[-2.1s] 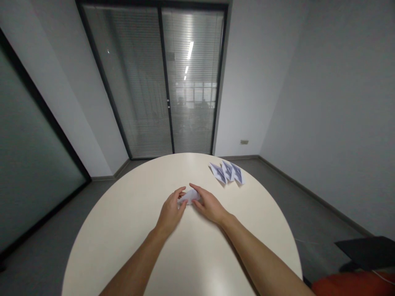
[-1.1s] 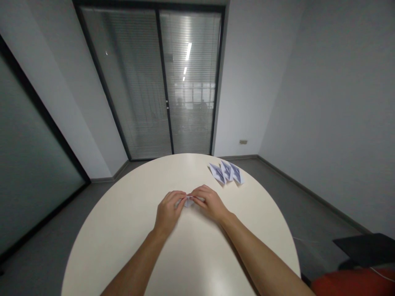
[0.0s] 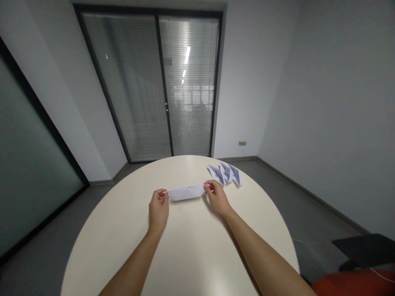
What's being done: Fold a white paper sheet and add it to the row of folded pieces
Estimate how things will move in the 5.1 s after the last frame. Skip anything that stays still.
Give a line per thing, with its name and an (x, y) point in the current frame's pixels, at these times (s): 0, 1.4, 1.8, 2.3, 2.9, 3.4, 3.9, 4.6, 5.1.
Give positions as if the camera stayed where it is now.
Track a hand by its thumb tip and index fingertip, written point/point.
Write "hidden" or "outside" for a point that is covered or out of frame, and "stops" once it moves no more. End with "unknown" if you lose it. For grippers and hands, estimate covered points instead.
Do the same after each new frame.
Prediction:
white folded paper sheet: (186, 193) (187, 200) (188, 196) (200, 179) (207, 176) stops
left hand: (167, 192)/(166, 191) (179, 206)/(179, 197) (176, 204)/(175, 192) (177, 205)/(177, 196) (177, 205)/(177, 197) (181, 207)/(181, 199) (187, 208)/(185, 197) stops
right hand: (205, 186)/(204, 185) (200, 201)/(195, 195) (202, 201)/(199, 194) (214, 189)/(207, 186) (213, 190)/(210, 189) (199, 195)/(197, 187) unknown

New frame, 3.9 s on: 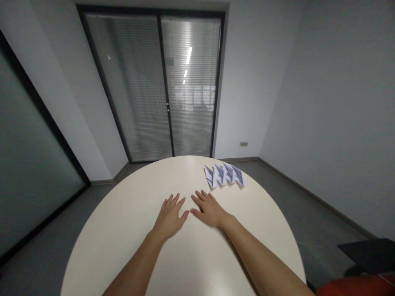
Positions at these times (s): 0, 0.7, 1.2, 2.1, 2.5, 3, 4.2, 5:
white folded paper sheet: (210, 177) (210, 177) (209, 176) (184, 191) (184, 197) (187, 198) (191, 194) (189, 195)
left hand: (187, 211)/(185, 199) (186, 211)/(185, 199) (185, 212)/(184, 200) (176, 197)/(166, 184) (172, 198)/(167, 187) (169, 196)/(172, 192) (174, 197)/(177, 198) (169, 192)/(171, 194)

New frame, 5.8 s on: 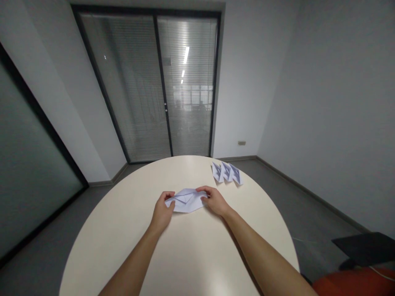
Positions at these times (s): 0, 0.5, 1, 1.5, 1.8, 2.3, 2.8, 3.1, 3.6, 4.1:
white folded paper sheet: (186, 200) (187, 199) (188, 199) (188, 200) (189, 201) (188, 201) (187, 200) (187, 199) (186, 191) (194, 198)
left hand: (175, 200)/(174, 196) (172, 203)/(179, 194) (172, 202)/(179, 197) (171, 198)/(173, 197) (170, 195)/(170, 195) (168, 192)/(165, 194) (169, 192)/(166, 194) (163, 190)/(160, 192) (158, 190)/(157, 191) (174, 195)/(168, 188)
right hand: (203, 199)/(196, 191) (205, 197)/(199, 193) (205, 199)/(200, 193) (203, 187)/(202, 183) (208, 182)/(209, 182) (201, 190)/(200, 188) (197, 199)/(196, 196) (202, 190)/(201, 191) (212, 185)/(211, 186) (211, 185)/(213, 182)

